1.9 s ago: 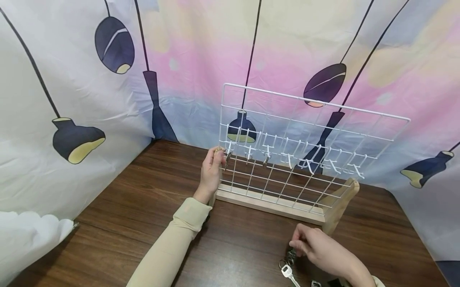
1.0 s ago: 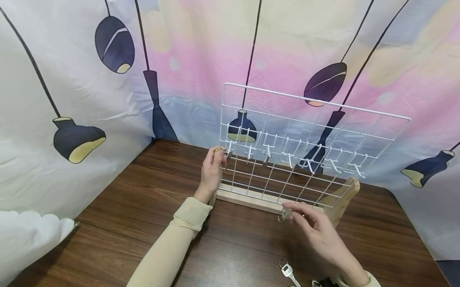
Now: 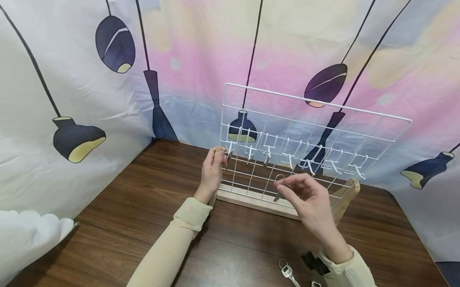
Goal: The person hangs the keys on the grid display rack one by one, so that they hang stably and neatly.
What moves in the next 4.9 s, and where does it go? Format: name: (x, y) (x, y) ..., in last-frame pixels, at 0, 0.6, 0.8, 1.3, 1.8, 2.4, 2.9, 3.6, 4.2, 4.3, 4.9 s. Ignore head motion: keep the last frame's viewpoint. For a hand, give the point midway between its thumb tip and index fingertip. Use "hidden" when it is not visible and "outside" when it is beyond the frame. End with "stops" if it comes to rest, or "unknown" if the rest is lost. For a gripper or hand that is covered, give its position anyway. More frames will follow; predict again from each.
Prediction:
brass-toned key on a ring: (278, 191) (284, 183) (284, 183) (286, 182) (285, 177) (289, 169) stops
silver key on a ring: (288, 273) (288, 273) (288, 273) (288, 273) (288, 273) (288, 273) (288, 273) (284, 270) (285, 270) (285, 271) (280, 267)
right hand: (277, 187) (283, 177) (285, 177) (284, 177) (284, 181) (273, 227) (284, 274) (274, 268) stops

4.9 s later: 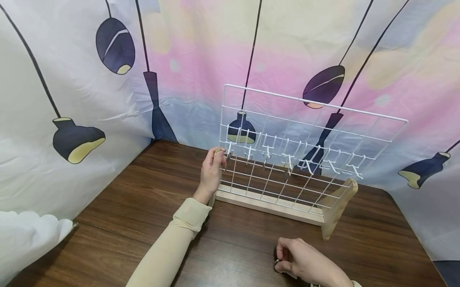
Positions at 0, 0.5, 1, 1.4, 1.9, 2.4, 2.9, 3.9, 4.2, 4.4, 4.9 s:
silver key on a ring: (279, 266) (278, 268) (277, 246) (288, 216) (301, 191) (308, 181) (304, 175) stops
right hand: (272, 266) (274, 260) (279, 241) (290, 212) (304, 187) (308, 179) (314, 180) (296, 249) (290, 265) (285, 279) outside

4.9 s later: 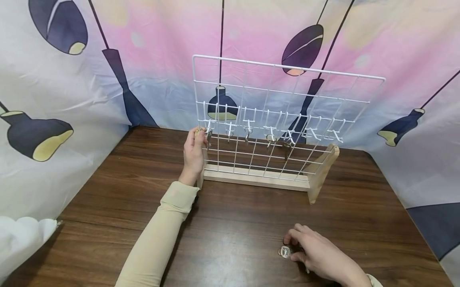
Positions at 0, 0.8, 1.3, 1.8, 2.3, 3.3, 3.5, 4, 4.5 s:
long metal key on a ring: (307, 269) (307, 263) (308, 258) (304, 212) (310, 164) (310, 155) (310, 155) (309, 147) (309, 147)
right hand: (282, 255) (296, 254) (302, 248) (305, 207) (315, 159) (317, 144) (317, 143) (313, 152) (278, 242)

